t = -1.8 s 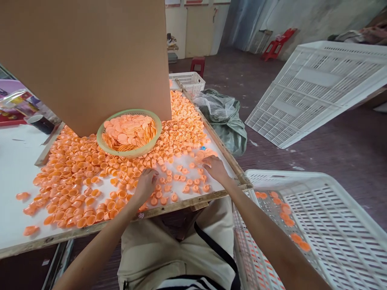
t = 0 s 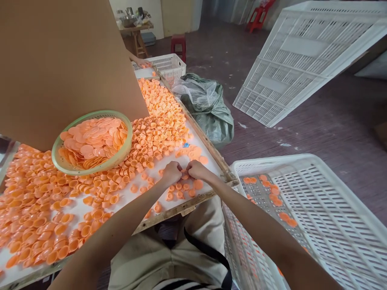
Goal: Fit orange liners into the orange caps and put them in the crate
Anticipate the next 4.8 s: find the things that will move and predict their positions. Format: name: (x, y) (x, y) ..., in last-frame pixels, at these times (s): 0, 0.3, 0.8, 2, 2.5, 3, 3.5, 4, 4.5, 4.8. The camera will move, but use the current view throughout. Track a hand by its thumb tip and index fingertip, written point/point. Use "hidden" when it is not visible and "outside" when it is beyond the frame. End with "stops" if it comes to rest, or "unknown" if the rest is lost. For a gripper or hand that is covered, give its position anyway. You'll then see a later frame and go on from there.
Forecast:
orange liner disc: (185, 171) (185, 169) (192, 169) (284, 217) hidden hidden hidden hidden hidden hidden
orange cap: hidden hidden hidden hidden hidden (185, 175) (190, 176) (188, 166) (192, 175) (193, 175)
left hand: (182, 175)/(182, 172) (183, 174)/(182, 172) (191, 169)/(189, 170) (181, 157)/(181, 154) (191, 170)/(192, 175) (183, 177)/(188, 178) (195, 178)/(189, 180) (191, 167)/(189, 172) (194, 171)/(192, 172) (193, 170)/(191, 172)
right hand: (190, 175)/(188, 176) (187, 175)/(187, 176) (194, 172)/(194, 172) (293, 219)/(289, 217) (199, 184)/(198, 179) (198, 177)/(197, 175) (202, 173)/(202, 172) (197, 172)/(199, 172) (194, 171)/(197, 173) (194, 170)/(197, 172)

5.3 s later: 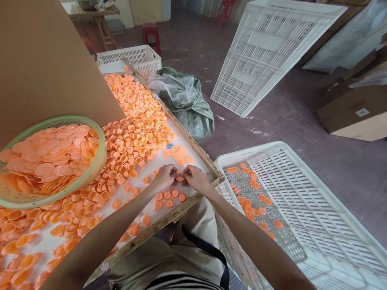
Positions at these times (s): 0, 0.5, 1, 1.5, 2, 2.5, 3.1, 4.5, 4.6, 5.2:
orange cap: (180, 177) (180, 178) (238, 178) hidden hidden hidden hidden hidden hidden hidden
orange liner disc: (180, 173) (181, 173) (238, 175) hidden hidden hidden hidden hidden hidden hidden
orange cap: hidden hidden hidden (179, 201) (179, 185) (184, 184) (186, 183) hidden hidden hidden
orange liner disc: hidden hidden hidden hidden (189, 164) (185, 180) (186, 179) hidden hidden hidden
left hand: (180, 173)/(178, 176) (176, 176)/(177, 174) (163, 184)/(164, 181) (180, 203)/(183, 201) (177, 186)/(181, 182) (183, 183)/(183, 183) (183, 183)/(182, 181) (177, 192)/(178, 185) (176, 193)/(177, 188) (172, 189)/(176, 185)
right hand: (182, 174)/(184, 176) (177, 176)/(182, 179) (242, 178)/(241, 178) (228, 172)/(225, 168) (190, 167)/(190, 163) (186, 180)/(187, 181) (185, 182)/(189, 185) (197, 165)/(197, 162) (186, 166)/(187, 160) (183, 186)/(180, 184)

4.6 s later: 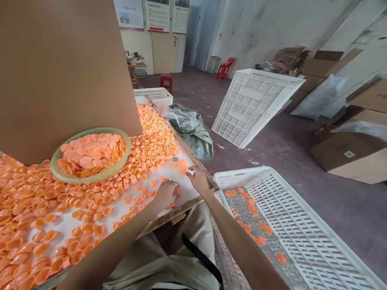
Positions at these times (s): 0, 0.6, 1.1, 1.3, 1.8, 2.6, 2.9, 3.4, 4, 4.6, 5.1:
orange cap: (178, 191) (178, 189) (182, 191) (182, 191) (182, 190) (184, 187) (254, 215) hidden hidden hidden hidden
orange liner disc: hidden (183, 188) (182, 188) (182, 187) (182, 186) (185, 184) (254, 213) hidden hidden hidden hidden
orange cap: hidden hidden hidden hidden hidden hidden hidden hidden (163, 177) (181, 187) (182, 188)
orange liner disc: hidden hidden hidden hidden hidden hidden hidden hidden (192, 190) (183, 186) (182, 185)
left hand: (179, 194)/(180, 190) (176, 190)/(180, 188) (179, 190)/(180, 188) (180, 190)/(179, 188) (181, 188)/(180, 187) (183, 185)/(183, 184) (167, 182)/(167, 179) (190, 177)/(190, 179) (160, 176)/(163, 176) (178, 184)/(182, 186) (180, 187)/(179, 185)
right hand: (189, 172)/(190, 169) (186, 188)/(183, 186) (184, 188)/(184, 188) (184, 188)/(185, 188) (184, 188)/(185, 188) (188, 186)/(187, 186) (255, 214)/(255, 223) (249, 216)/(247, 220) (192, 186)/(193, 189) (185, 187)/(183, 187) (186, 186)/(185, 186)

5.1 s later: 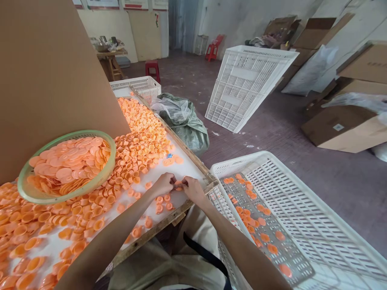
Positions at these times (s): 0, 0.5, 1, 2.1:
orange cap: (178, 188) (177, 190) (177, 189) (239, 186)
orange liner disc: (178, 184) (176, 186) (177, 185) (239, 183)
left hand: (177, 187)/(175, 185) (176, 189)/(174, 186) (177, 187)/(174, 185) (164, 188)/(164, 185)
right hand: (182, 185)/(181, 186) (180, 186)/(181, 187) (181, 187)/(181, 188) (243, 185)/(242, 189)

